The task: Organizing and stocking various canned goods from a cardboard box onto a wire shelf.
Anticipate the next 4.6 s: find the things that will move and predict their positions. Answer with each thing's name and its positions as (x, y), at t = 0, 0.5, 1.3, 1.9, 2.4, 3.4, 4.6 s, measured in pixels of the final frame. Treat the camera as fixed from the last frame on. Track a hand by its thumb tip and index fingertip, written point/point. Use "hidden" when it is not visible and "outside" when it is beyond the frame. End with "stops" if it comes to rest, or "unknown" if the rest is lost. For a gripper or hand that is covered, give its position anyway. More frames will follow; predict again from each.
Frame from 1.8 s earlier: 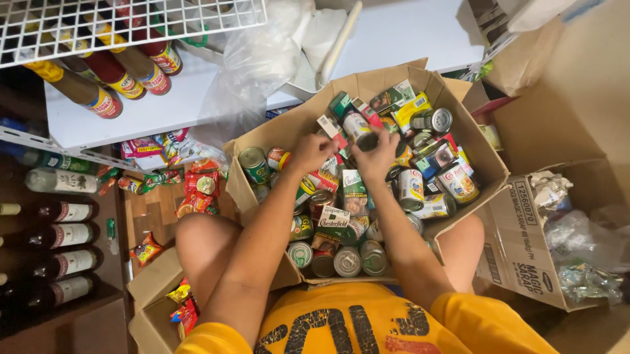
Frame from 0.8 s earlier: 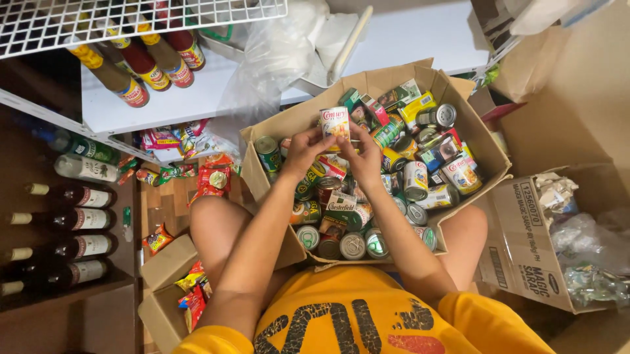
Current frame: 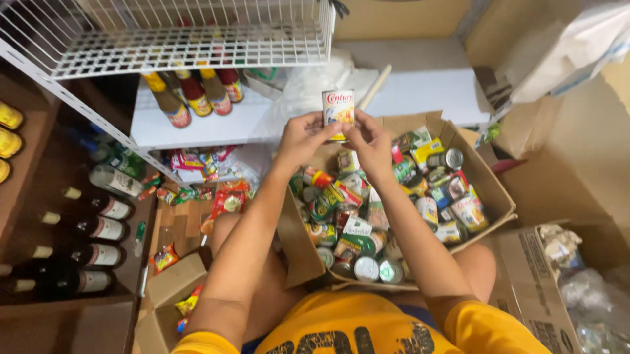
white Century tuna can: (339, 112) outside outside outside outside outside outside
left hand: (335, 126)/(338, 117) outside outside outside outside outside (314, 84)/(311, 61)
right hand: (347, 126)/(350, 109) outside outside outside outside outside (367, 108)/(364, 105)

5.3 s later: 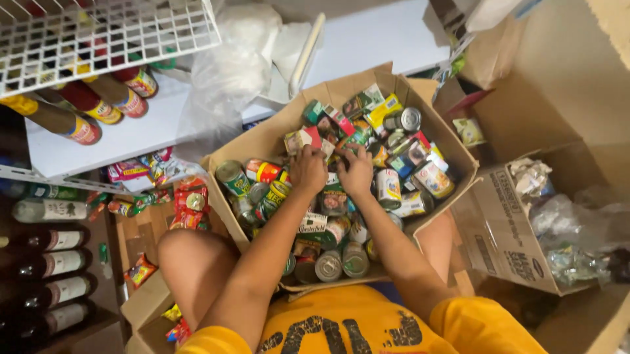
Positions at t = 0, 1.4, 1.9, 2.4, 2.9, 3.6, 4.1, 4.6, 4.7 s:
green and yellow Mega sardines can: hidden (340, 146) (333, 157) (337, 160) (333, 159) (316, 141) (238, 40) outside outside
left hand: (324, 163)/(324, 157) (327, 157)/(330, 140) (336, 172)/(322, 151) (328, 159)/(326, 151) (333, 161)/(326, 148) (318, 145)/(319, 136) (251, 44)/(242, 21) outside outside
right hand: (340, 162)/(338, 149) (332, 163)/(355, 130) (342, 156)/(337, 149) (350, 150)/(344, 151) (346, 152)/(335, 151) (327, 145)/(324, 135) (257, 48)/(256, 21) outside outside

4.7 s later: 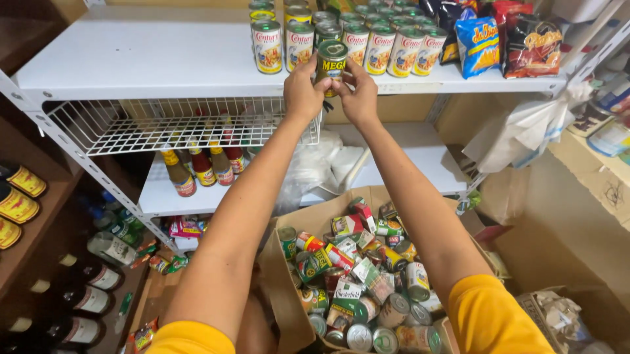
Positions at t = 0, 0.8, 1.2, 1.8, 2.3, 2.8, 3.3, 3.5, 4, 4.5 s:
green and yellow Mega sardines can: (331, 65) (323, 56) (324, 53) (324, 51) (326, 50) (328, 51) (328, 45) (328, 45) hidden hidden
left hand: (328, 81)/(317, 49) (320, 70)/(306, 73) (321, 68)/(310, 75) (319, 67)/(308, 74) (321, 67)/(312, 75) (324, 70)/(316, 78) (334, 88)/(332, 78) (347, 144)/(347, 134) (354, 231)/(354, 225) (354, 250)/(354, 245)
right hand: (333, 85)/(344, 56) (325, 72)/(334, 66) (324, 69)/(335, 69) (324, 68)/(335, 74) (326, 69)/(334, 72) (329, 71)/(337, 75) (348, 84)/(351, 74) (364, 144)/(365, 135) (385, 236)/(385, 228) (376, 237)/(379, 217)

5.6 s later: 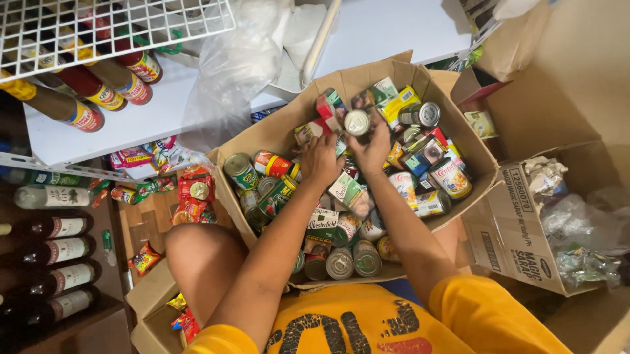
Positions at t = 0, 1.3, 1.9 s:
green Fresca tuna can: (357, 125) (347, 127) (339, 134)
left hand: (343, 158)/(335, 136) (349, 143)/(351, 134) (338, 145)/(341, 133)
right hand: (344, 133)/(371, 118) (360, 139)/(354, 135) (348, 147)/(347, 130)

